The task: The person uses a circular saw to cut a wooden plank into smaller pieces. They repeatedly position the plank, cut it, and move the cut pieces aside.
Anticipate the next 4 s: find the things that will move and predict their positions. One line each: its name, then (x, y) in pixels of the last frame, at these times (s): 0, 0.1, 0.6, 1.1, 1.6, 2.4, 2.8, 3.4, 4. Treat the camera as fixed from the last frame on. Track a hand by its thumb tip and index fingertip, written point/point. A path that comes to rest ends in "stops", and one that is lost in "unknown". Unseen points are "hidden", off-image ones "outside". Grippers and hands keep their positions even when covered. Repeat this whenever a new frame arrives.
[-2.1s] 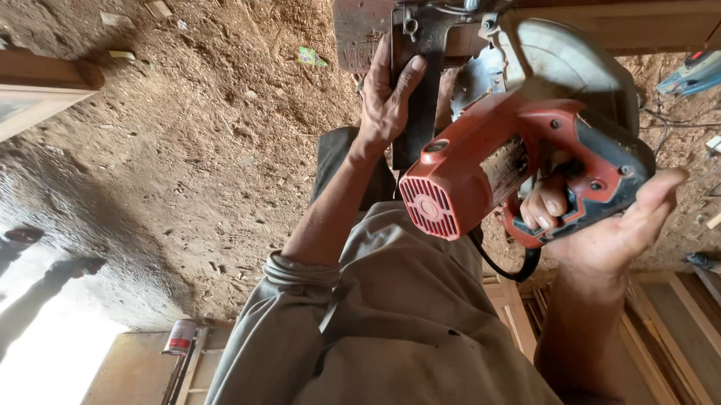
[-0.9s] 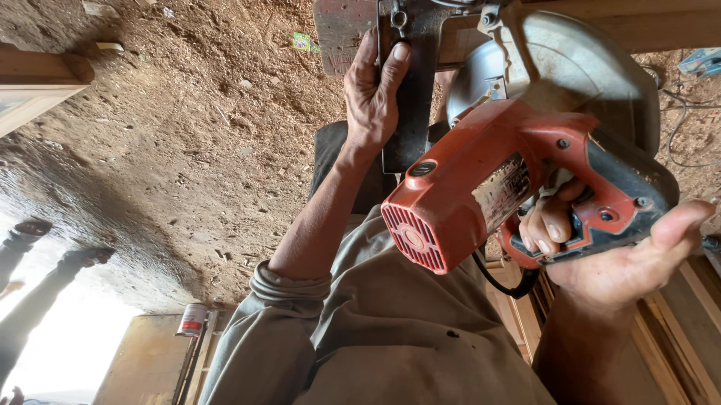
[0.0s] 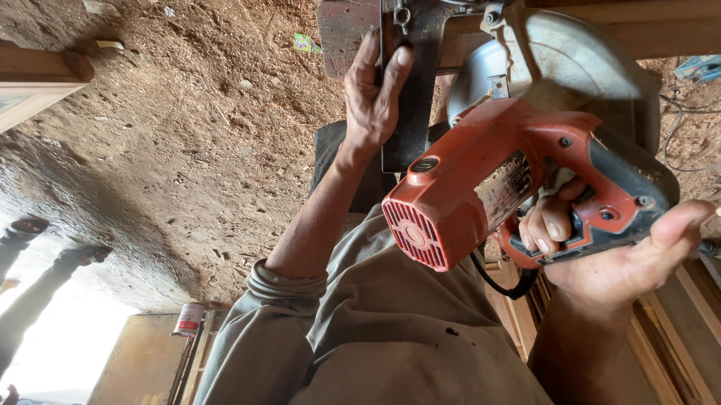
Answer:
red circular saw: (527, 161) (526, 162) (528, 158) (532, 153) (535, 147) (541, 138) (542, 134) (545, 127) (550, 107)
left hand: (404, 60)/(407, 55) (402, 70)/(406, 45) (400, 63)/(408, 43) (401, 59)/(408, 46) (400, 54)/(407, 49) (400, 45)/(407, 43) (406, 61)/(408, 54) (407, 53)/(404, 58) (407, 37)/(398, 62)
right hand: (701, 218)/(556, 223) (698, 217)/(557, 225) (704, 212)/(558, 216) (717, 207)/(571, 191) outside/(583, 216) outside/(584, 205) outside/(585, 201) outside/(578, 176) outside/(585, 120)

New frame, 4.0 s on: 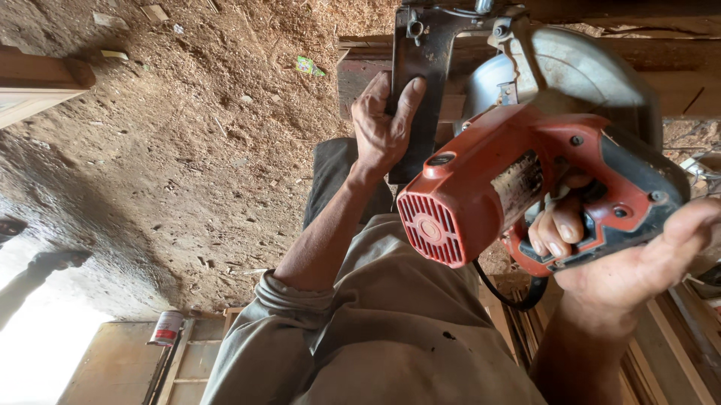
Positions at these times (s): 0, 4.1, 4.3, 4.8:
red circular saw: (539, 163) (614, 285) (632, 269) (668, 225)
brown wooden plank: (665, 93) (665, 93) (645, 163) outside
left hand: (419, 90)/(408, 108) (472, 137)/(485, 125) (581, 130)/(636, 109) outside
right hand: (716, 221)/(566, 177) (687, 319)/(652, 280) (710, 295)/(664, 260) (719, 237)/(704, 224)

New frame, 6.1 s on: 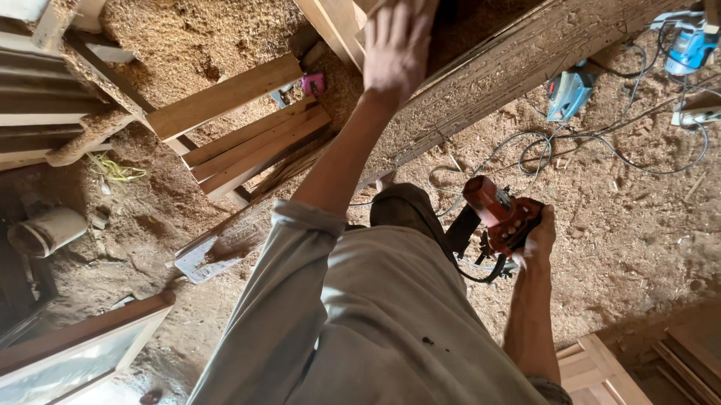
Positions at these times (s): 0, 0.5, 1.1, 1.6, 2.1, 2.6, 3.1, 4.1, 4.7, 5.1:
red circular saw: (501, 222) (496, 226) (494, 221) (458, 241) (333, 318) (241, 311) (233, 305) stops
light wooden plank: hidden hidden (352, 82) (305, 210) (265, 236) (249, 246) (250, 236) stops
left hand: (427, 40)/outside (429, 10)/outside (304, 109)/(278, 96) (257, 250)/(249, 240) (227, 266)/(215, 258) (195, 284)/(216, 265) (207, 273)/(213, 264) (198, 272)/(209, 274) stops
right hand: (555, 215)/(522, 212) (547, 223)/(515, 218) (545, 213)/(509, 210) (509, 229)/(464, 229) (361, 350)/(359, 359) (247, 332)/(243, 311) (229, 325)/(243, 318) (239, 323)/(251, 321) stops

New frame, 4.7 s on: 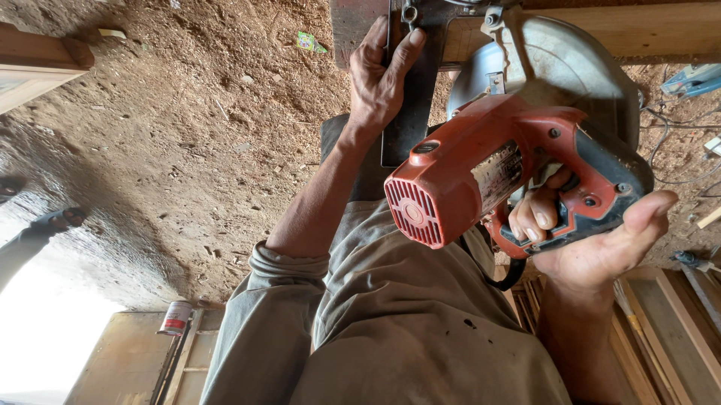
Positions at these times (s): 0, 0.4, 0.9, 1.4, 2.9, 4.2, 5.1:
red circular saw: (518, 150) (519, 149) (520, 145) (524, 142) (530, 128) (540, 106) (515, 142)
left hand: (417, 40)/(408, 58) (418, 39)/(407, 58) (415, 54)/(419, 36) (412, 53)/(414, 32) (422, 49)/(419, 51) (420, 26)/(423, 32) (401, 34)/(404, 46)
right hand: (670, 210)/(545, 191) (669, 212)/(542, 185) (674, 211)/(543, 166) (680, 198)/(552, 192) (703, 179)/(563, 169) outside/(572, 113) (703, 140)/(580, 158)

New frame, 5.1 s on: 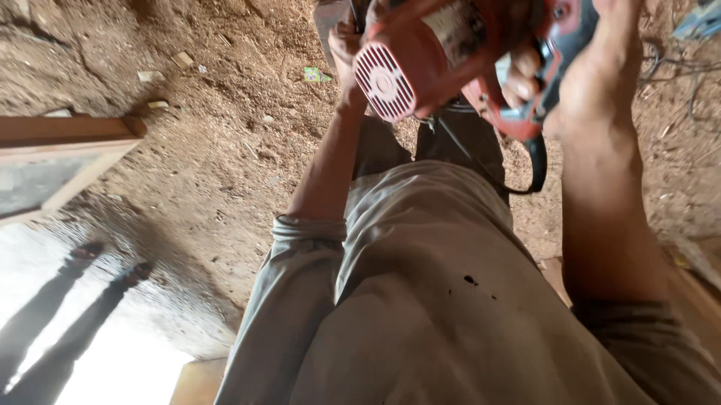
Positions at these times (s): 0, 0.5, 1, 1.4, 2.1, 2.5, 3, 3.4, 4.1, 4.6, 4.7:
red circular saw: (473, 45) (461, 69) (453, 86) (558, 156) outside outside outside outside (572, 124) (492, 86) (492, 89)

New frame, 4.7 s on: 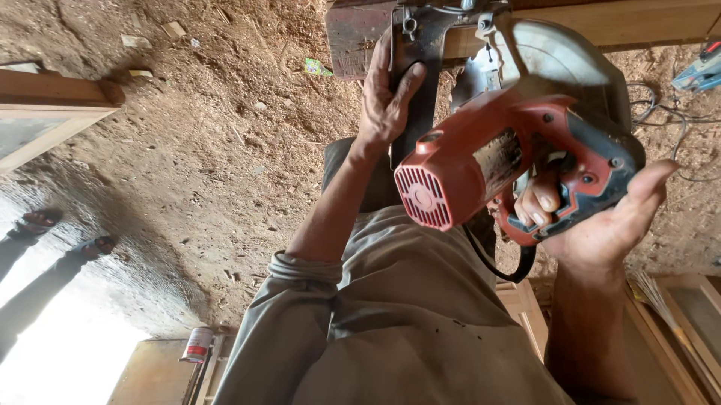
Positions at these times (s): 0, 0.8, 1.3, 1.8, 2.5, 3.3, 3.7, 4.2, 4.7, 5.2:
red circular saw: (514, 139) (518, 137) (520, 137) (523, 134) (524, 130) (527, 121) (531, 117) (533, 111) (537, 101) (543, 85)
left hand: (420, 73)/(400, 29) (415, 60)/(406, 27) (415, 59)/(406, 28) (416, 57)/(408, 29) (413, 56)/(414, 36) (412, 47)/(413, 46) (413, 40)/(411, 49) (414, 36)/(408, 51) (416, 27)/(407, 50) (417, 14)/(408, 46)
right hand: (669, 177)/(539, 133) (674, 168)/(549, 145) (678, 167)/(553, 177) (685, 158)/(555, 170) (688, 158)/(556, 170) (700, 141)/(560, 164) (707, 136)/(563, 160) (715, 128)/(564, 157) outside/(573, 153) outside/(579, 133)

